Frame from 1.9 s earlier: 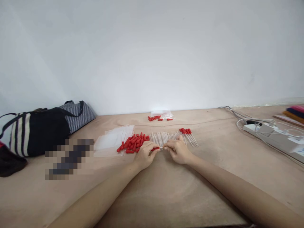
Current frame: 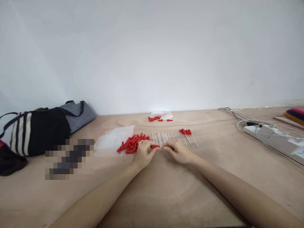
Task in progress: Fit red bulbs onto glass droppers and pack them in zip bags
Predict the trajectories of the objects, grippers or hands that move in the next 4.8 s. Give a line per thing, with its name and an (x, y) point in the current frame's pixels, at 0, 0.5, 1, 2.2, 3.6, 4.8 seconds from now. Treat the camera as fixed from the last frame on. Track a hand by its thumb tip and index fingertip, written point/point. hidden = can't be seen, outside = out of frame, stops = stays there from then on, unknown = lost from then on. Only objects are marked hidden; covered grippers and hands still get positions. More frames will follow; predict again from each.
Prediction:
red rubber bulb: (154, 146) (185, 128) (188, 132) stops
glass dropper tube: (163, 147) (191, 134) (193, 137) (192, 137) (194, 141) (194, 141)
red rubber bulb: hidden hidden hidden (143, 139) (155, 147) (156, 150)
left hand: (159, 147)/(157, 147) (153, 146)/(151, 140) (145, 142)/(145, 143) (147, 144)/(145, 145) (158, 147)/(157, 150) (158, 151)/(159, 153)
right hand: (165, 148)/(163, 152) (187, 134)/(186, 134) (188, 136)/(190, 137) (185, 134)/(187, 140) (168, 147)/(164, 149) (165, 150)/(163, 153)

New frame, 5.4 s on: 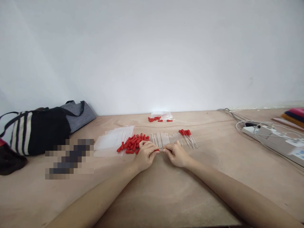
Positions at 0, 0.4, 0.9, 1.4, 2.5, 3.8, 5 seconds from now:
red rubber bulb: (156, 151) (155, 148) (183, 131) hidden hidden hidden hidden
glass dropper tube: (164, 149) (163, 149) (187, 138) hidden hidden hidden hidden
glass dropper tube: hidden hidden hidden hidden (177, 131) (163, 146) (163, 146)
left hand: (160, 151)/(160, 152) (159, 150)/(158, 151) (147, 150)/(144, 145) (142, 149)/(139, 150) (154, 147)/(154, 148) (155, 149)/(156, 149) (156, 148)/(157, 149)
right hand: (164, 150)/(164, 156) (166, 150)/(161, 153) (186, 137)/(183, 139) (185, 139)/(182, 136) (179, 135)/(179, 139) (168, 147)/(164, 147) (168, 146)/(164, 147)

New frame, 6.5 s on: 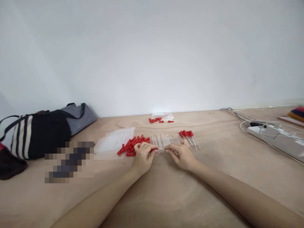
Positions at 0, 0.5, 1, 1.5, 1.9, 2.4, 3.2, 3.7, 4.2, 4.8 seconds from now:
red rubber bulb: (155, 149) (158, 153) (158, 155) (158, 155) (158, 155) (167, 136) (181, 134) stops
glass dropper tube: (164, 149) (166, 152) (166, 153) (167, 153) (167, 153) (176, 142) hidden hidden hidden hidden
red rubber bulb: hidden hidden hidden hidden hidden hidden hidden (144, 141) (158, 147) (157, 149)
glass dropper tube: hidden hidden hidden hidden hidden hidden hidden (180, 135) (174, 143) (167, 149)
left hand: (157, 150)/(158, 151) (160, 153)/(160, 155) (161, 155)/(161, 157) (162, 155)/(161, 156) (162, 155)/(161, 156) (156, 149)/(153, 139) (147, 145)/(145, 144) (146, 144)/(147, 144) (155, 150)/(157, 148) (157, 150)/(159, 149)
right hand: (168, 150)/(165, 152) (168, 151)/(167, 155) (167, 152)/(169, 159) (168, 152)/(171, 159) (167, 153)/(168, 159) (178, 144)/(177, 147) (182, 141)/(185, 145) (181, 137)/(182, 143) (178, 146)/(174, 145) (171, 153)/(170, 155)

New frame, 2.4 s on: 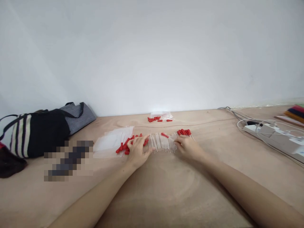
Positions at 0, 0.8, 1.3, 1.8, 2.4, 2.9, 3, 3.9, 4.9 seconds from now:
red rubber bulb: (164, 135) (179, 133) stops
red rubber bulb: hidden hidden (142, 140) (155, 146) (154, 147) (154, 150) (154, 150) (156, 152) (157, 151)
glass dropper tube: hidden hidden (177, 134) (171, 142) (164, 148) (163, 149) (164, 149) stops
left hand: (153, 148)/(151, 138) (145, 144)/(143, 143) (144, 143)/(145, 143) (153, 148)/(154, 147) (155, 149)/(157, 148) (156, 150)/(157, 150) (156, 150)/(158, 151) (158, 153)/(159, 153) (158, 152)/(159, 153)
right hand: (176, 143)/(175, 145) (180, 140)/(183, 144) (179, 136)/(180, 142) (176, 145)/(172, 143) (169, 152)/(168, 154) (170, 150)/(165, 151) (170, 150)/(165, 151) (167, 151)/(167, 156) (169, 151)/(167, 154)

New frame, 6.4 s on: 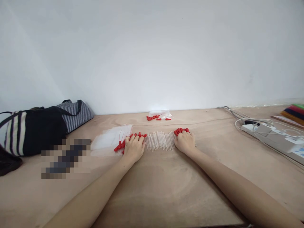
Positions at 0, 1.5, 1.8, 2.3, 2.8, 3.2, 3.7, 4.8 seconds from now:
red rubber bulb: hidden (152, 149) (152, 148) (153, 149) (153, 150) (153, 149) (176, 131) (177, 132)
glass dropper tube: hidden (161, 149) (161, 148) (162, 148) (163, 149) (163, 148) (182, 138) hidden
red rubber bulb: hidden (124, 159) (124, 159) (124, 159) (124, 159) (124, 159) hidden (154, 147)
left hand: (144, 143)/(143, 143) (155, 150)/(156, 151) (155, 149)/(155, 150) (157, 149)/(157, 151) (158, 150)/(158, 152) (157, 150)/(156, 152) (135, 160)/(134, 152) (156, 150)/(156, 150)
right hand: (178, 138)/(179, 140) (167, 149)/(164, 151) (167, 149)/(163, 151) (165, 148)/(165, 152) (164, 149)/(165, 154) (164, 148)/(164, 155) (180, 135)/(178, 136) (174, 135)/(176, 142)

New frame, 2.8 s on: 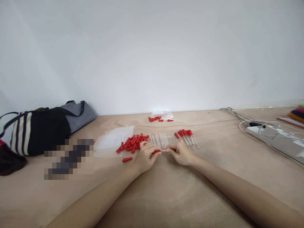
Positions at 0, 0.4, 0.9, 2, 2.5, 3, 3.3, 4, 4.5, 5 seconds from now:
red rubber bulb: (156, 151) (156, 150) (179, 132) stops
glass dropper tube: (165, 150) (165, 150) (185, 139) hidden hidden hidden hidden hidden hidden hidden
red rubber bulb: (127, 160) (127, 160) hidden (157, 148) (153, 147) (152, 146) (153, 146) (155, 151) (156, 155) (157, 155)
glass dropper tube: hidden hidden hidden (174, 136) (164, 147) (163, 147) (162, 146) (164, 150) (165, 153) (165, 153)
left hand: (161, 152)/(160, 154) (160, 151)/(159, 153) (137, 161)/(136, 153) (159, 152)/(159, 151) (155, 149)/(155, 148) (155, 147)/(156, 148) (155, 146)/(156, 149) (159, 152)/(158, 154) (160, 155)/(160, 156) (161, 155)/(159, 156)
right hand: (167, 150)/(168, 156) (166, 150)/(167, 156) (182, 136)/(181, 137) (176, 137)/(179, 143) (173, 150)/(172, 152) (171, 152)/(165, 150) (167, 151)/(162, 149) (169, 149)/(167, 152) (168, 153)/(169, 159) (167, 153)/(168, 159)

